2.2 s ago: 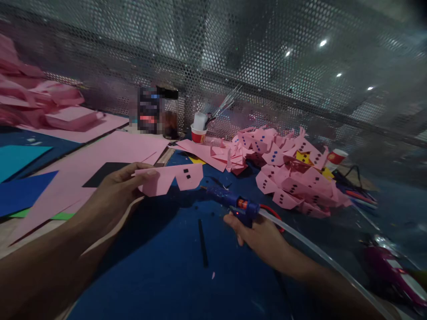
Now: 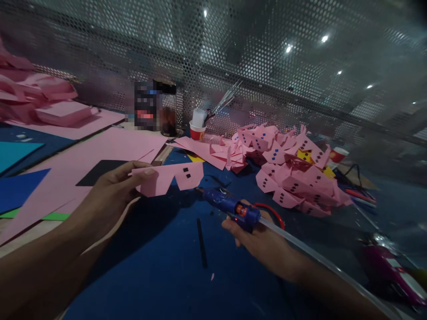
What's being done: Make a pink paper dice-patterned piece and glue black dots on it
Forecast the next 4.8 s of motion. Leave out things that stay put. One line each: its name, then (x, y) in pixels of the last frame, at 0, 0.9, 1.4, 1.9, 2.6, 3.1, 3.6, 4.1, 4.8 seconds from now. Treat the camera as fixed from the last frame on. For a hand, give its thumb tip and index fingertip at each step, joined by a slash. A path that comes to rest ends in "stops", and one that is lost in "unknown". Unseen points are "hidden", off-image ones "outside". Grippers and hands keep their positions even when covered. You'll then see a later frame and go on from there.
pink notched paper piece: (169, 177) (175, 183) (176, 182) (176, 182) (175, 179) (176, 176) (178, 179) (176, 179) (180, 181)
small black paper dot: hidden (197, 188) (197, 188) (197, 189) (196, 183) (197, 179) (202, 183) (199, 182) (201, 185)
left hand: (156, 172)/(156, 174) (160, 177)/(162, 178) (161, 178)/(161, 181) (161, 176)/(162, 179) (157, 174)/(164, 171) (157, 172)/(159, 172) (156, 176)/(164, 169) (155, 174)/(161, 169) (158, 177)/(164, 177)
right hand: (224, 221)/(233, 228) (223, 219)/(229, 217) (223, 219)/(228, 217) (224, 221)/(227, 218) (228, 217)/(229, 216) (231, 214)/(232, 213) unknown

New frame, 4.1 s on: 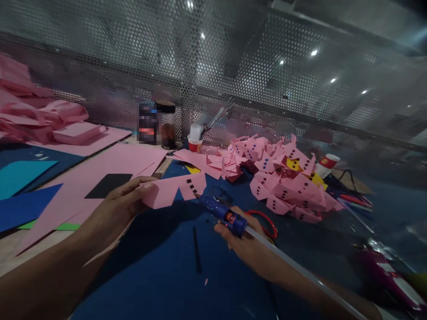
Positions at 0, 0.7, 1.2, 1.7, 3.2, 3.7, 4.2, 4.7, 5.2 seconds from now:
pink notched paper piece: (174, 189) (177, 191) (178, 192) (178, 192) (184, 194) (188, 193) (191, 197) stops
blue hot glue gun: (225, 214) (224, 216) (224, 216) (223, 216) (215, 219) (208, 218) stops
small black paper dot: (195, 192) (197, 195) (198, 196) (198, 196) (206, 194) (208, 193) (212, 200) stops
left hand: (155, 186)/(161, 181) (158, 188)/(163, 188) (158, 189)/(165, 188) (157, 189)/(164, 188) (169, 195)/(169, 195) (172, 202)/(170, 198) (173, 203)/(172, 200) stops
right hand: (219, 226)/(222, 223) (219, 227)/(223, 226) (220, 227)/(224, 227) (220, 226)/(224, 225) (211, 233)/(216, 232) (204, 230)/(209, 230) stops

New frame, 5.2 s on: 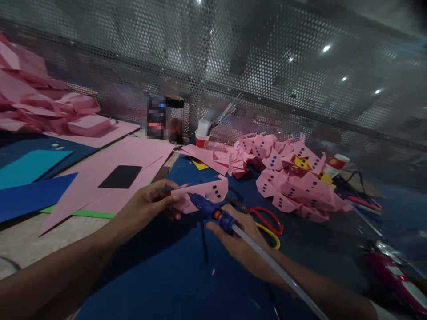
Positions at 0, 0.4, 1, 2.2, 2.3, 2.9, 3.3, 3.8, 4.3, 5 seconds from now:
pink notched paper piece: (199, 190) (199, 191) (199, 190) (199, 191) (199, 191) (200, 190) (199, 191) (199, 191) (200, 191) (189, 178)
blue hot glue gun: (214, 213) (214, 213) (215, 214) (215, 214) (215, 214) (216, 211) (215, 213) (214, 214) (215, 214) (232, 197)
small black paper dot: (220, 196) (219, 196) (219, 195) (218, 196) (218, 195) (220, 194) (219, 196) (219, 196) (219, 195) (207, 177)
left hand: (182, 196)/(182, 194) (182, 196)/(182, 194) (182, 196)/(181, 192) (184, 195)/(182, 193) (183, 194)/(181, 193) (182, 191)/(181, 193) (182, 193)/(183, 195) (182, 194)/(183, 195) (182, 192)/(183, 196) (171, 181)/(171, 182)
right hand: (212, 223)/(216, 222) (213, 224)/(217, 224) (214, 223)/(219, 224) (215, 221)/(223, 227) (215, 222)/(222, 226) (214, 222)/(219, 224) (213, 223)/(218, 224) (213, 222)/(225, 226) (216, 223)/(224, 226) (222, 211)/(224, 217)

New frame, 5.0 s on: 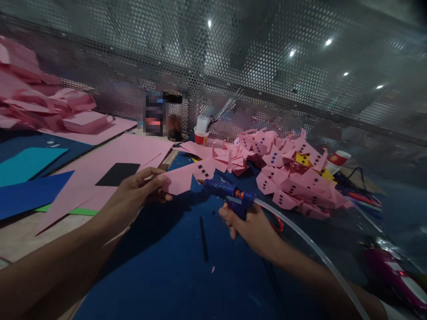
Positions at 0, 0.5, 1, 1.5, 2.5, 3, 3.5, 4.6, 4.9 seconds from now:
pink notched paper piece: (188, 175) (175, 161) (174, 160) (175, 161) (182, 168) (192, 180) (195, 182) stops
blue hot glue gun: (232, 195) (226, 199) (225, 194) (215, 198) (221, 200) hidden hidden (217, 203) (216, 204)
small black paper dot: (206, 174) (193, 159) (190, 157) (192, 159) (198, 168) (210, 179) (214, 181) stops
left hand: (169, 178)/(169, 180) (155, 170)/(156, 169) (154, 167)/(153, 167) (153, 169)/(155, 168) (164, 173)/(165, 173) (175, 185)/(176, 183) stops
right hand: (222, 209)/(224, 215) (223, 211)/(228, 217) (221, 205)/(229, 214) (212, 212)/(216, 209) (214, 213)/(219, 217) unknown

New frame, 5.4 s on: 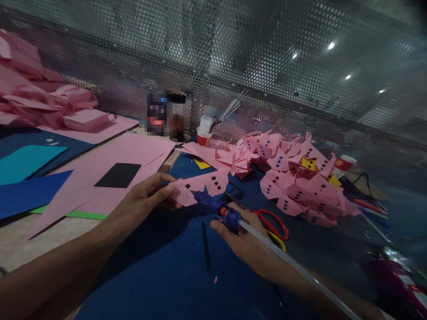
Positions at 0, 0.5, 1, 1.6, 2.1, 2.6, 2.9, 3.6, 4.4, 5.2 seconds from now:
pink notched paper piece: (199, 186) (199, 186) (199, 187) (199, 187) (199, 187) (197, 183) (196, 182) (172, 156) (173, 156) (184, 172)
blue hot glue gun: (220, 210) (219, 211) (219, 211) (219, 211) (219, 211) (225, 202) (227, 198) (225, 199) (213, 205) (226, 202)
small black paper dot: (220, 188) (220, 187) (219, 187) (218, 188) (218, 188) (217, 185) (216, 182) (189, 153) (190, 154) (203, 169)
small black paper dot: (188, 187) (188, 186) (188, 187) (188, 187) (188, 187) (186, 184) (185, 182) (159, 160) (160, 160) (174, 172)
left hand: (178, 186)/(178, 185) (178, 186)/(178, 186) (177, 187)/(178, 185) (177, 187)/(178, 185) (178, 186)/(179, 185) (177, 186)/(176, 185) (176, 184)/(174, 183) (153, 168)/(148, 164) (154, 168)/(151, 165) (169, 175)/(164, 174)
right hand: (217, 222)/(221, 219) (214, 223)/(222, 223) (216, 221)/(225, 224) (218, 220)/(225, 224) (218, 219)/(222, 221) (216, 217)/(219, 216) (216, 213)/(219, 220) (216, 213)/(218, 218) (208, 222)/(213, 213) (214, 217)/(219, 220)

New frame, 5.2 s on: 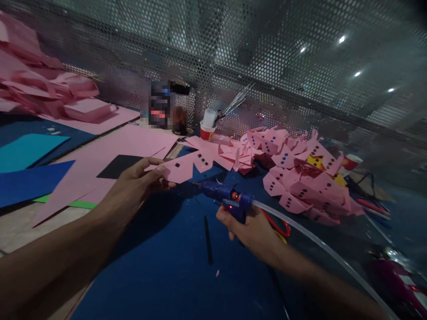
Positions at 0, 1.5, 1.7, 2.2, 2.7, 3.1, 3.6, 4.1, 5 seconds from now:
pink notched paper piece: (187, 165) (201, 177) (201, 177) (199, 173) stops
small black paper dot: (206, 164) (222, 179) (222, 179) (219, 174) stops
small black paper dot: (177, 165) (190, 178) (190, 177) (187, 173) stops
left hand: (172, 169)/(167, 167) (179, 180)/(178, 179) (179, 180)/(177, 179) (177, 174)/(176, 174) stops

